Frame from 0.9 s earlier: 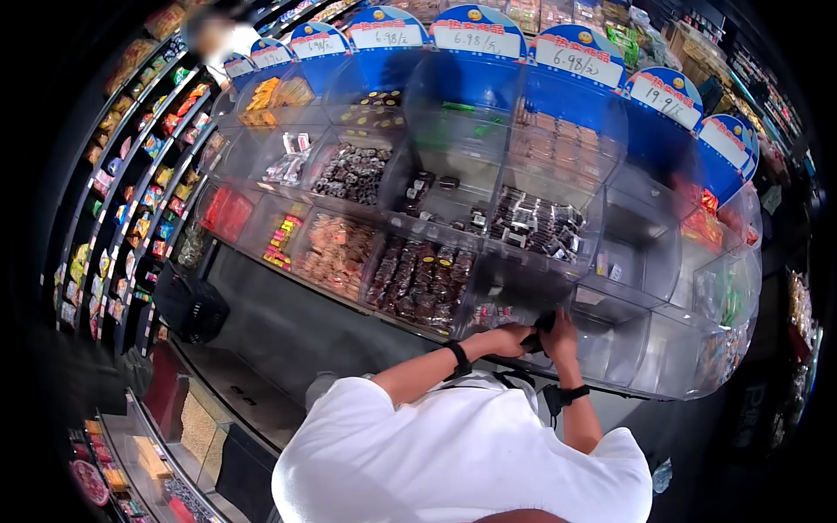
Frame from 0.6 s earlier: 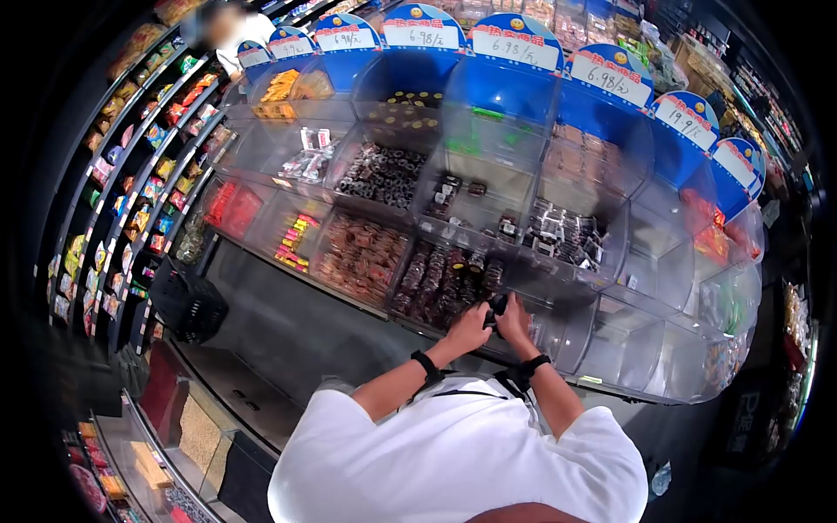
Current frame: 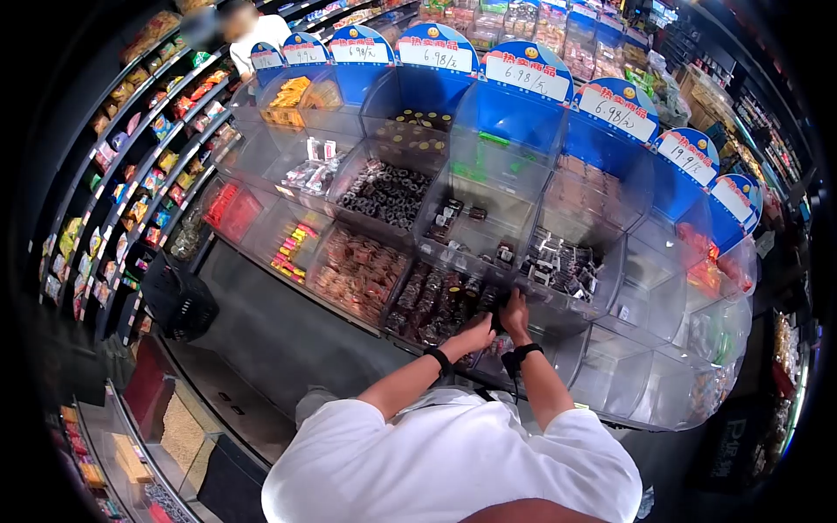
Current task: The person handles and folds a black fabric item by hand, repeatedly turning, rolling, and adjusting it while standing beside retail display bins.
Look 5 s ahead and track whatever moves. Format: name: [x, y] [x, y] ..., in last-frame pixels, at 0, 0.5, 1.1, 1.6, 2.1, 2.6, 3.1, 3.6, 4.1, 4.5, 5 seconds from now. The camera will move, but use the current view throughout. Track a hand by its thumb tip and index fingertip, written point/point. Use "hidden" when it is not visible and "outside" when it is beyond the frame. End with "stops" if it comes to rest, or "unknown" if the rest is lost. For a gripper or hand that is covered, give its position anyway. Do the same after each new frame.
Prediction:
black cloth: [498, 318] [502, 318] [499, 322] [495, 335] [492, 304] [500, 259] [517, 247] [532, 224] [532, 254] [536, 217] [534, 237]
left hand: [493, 332]/[488, 314] [501, 339]/[492, 316] [491, 327]/[494, 315] [485, 343]/[488, 330] [486, 323]/[490, 307] [482, 265]/[492, 251] [507, 271]/[510, 256] [540, 251]/[522, 224] [544, 283]/[519, 254] [540, 241]/[534, 215] [526, 270]/[529, 241]
right hand: [501, 304]/[511, 289] [503, 305]/[513, 293] [499, 311]/[507, 304] [495, 323]/[502, 319] [500, 304]/[502, 289] [513, 271]/[508, 249] [525, 259]/[530, 234] [542, 232]/[546, 205] [539, 256]/[537, 230] [544, 215]/[546, 202] [544, 230]/[538, 213]

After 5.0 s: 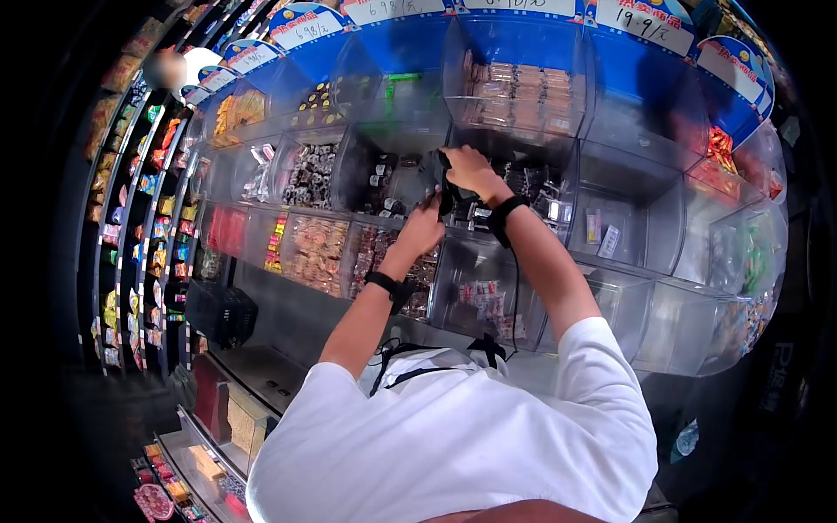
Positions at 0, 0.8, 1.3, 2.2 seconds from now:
black cloth: [439, 180] [431, 180] [405, 222] [333, 220]
left hand: [435, 222]/[434, 187] [423, 221]/[428, 197] [381, 245]/[392, 230] [322, 229]/[323, 218]
right hand: [451, 169]/[441, 151] [442, 178]/[441, 155] [416, 238]/[421, 209] [345, 231]/[336, 208]

